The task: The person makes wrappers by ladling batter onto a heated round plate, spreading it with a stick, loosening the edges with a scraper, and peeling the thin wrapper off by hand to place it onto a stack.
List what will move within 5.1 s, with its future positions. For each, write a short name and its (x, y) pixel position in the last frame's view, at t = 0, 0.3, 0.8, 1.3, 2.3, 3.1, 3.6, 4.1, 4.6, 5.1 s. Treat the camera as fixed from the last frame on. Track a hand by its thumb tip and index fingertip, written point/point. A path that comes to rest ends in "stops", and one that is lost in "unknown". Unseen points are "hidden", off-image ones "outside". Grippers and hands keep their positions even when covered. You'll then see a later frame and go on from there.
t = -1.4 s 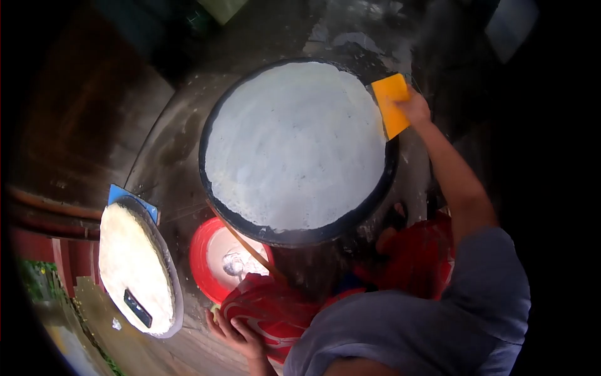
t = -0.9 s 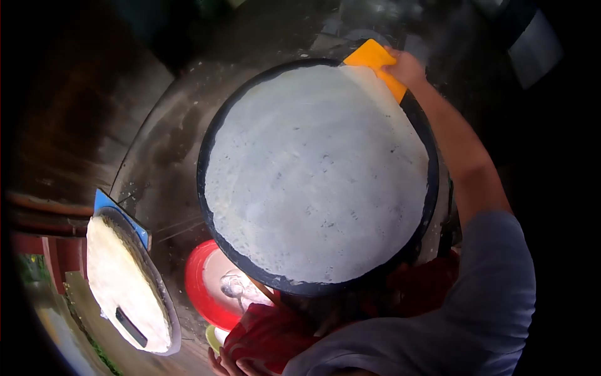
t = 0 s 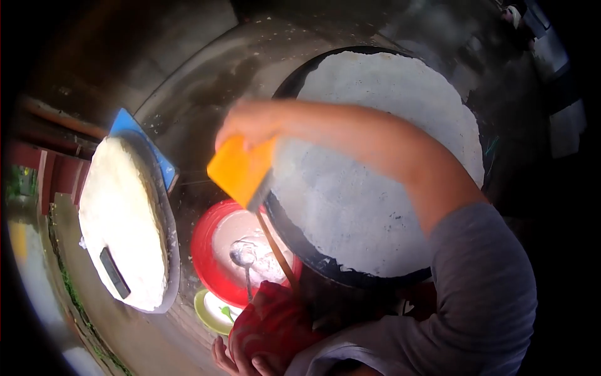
orange plastic scraper: (242, 169) (279, 341) (503, 206) (392, 326) (240, 185) (382, 341) (389, 334) (384, 335) (382, 341) (420, 335)
thin round white wrapper: (377, 169) (377, 169) (377, 169) (377, 169) (377, 169) (388, 161) (398, 131) (412, 158) (366, 185) (287, 198)
left hand: (249, 356)/(229, 338) (244, 374)/(225, 358) outside/(225, 368) outside/(238, 372) outside/(226, 372) (356, 284)/(374, 272) (378, 219)/(374, 208) (393, 290)/(410, 286) (302, 283)/(276, 275) outside
right hand: (249, 147)/(221, 147) (297, 323)/(292, 323) (505, 209)/(511, 206) (405, 330)/(418, 319) (266, 200)/(268, 196) (396, 347)/(398, 339) (402, 339)/(404, 332) (397, 341)/(399, 334) (400, 343)/(399, 329) (448, 298)/(512, 248)

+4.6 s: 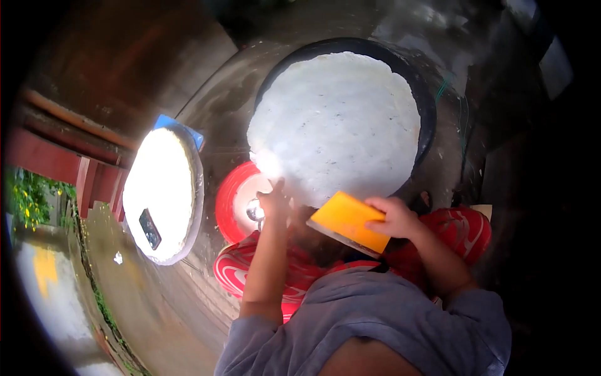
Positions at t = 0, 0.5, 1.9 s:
orange plastic scraper: (350, 223) (337, 156) (199, 211)
thin round white wrapper: (334, 130) (262, 120) (158, 200)
left hand: (281, 179)/(268, 188) (180, 138)/(175, 136) (153, 254)/(151, 248)
right hand: (370, 226)/(364, 210) (318, 103)/(319, 56) (178, 191)/(175, 192)

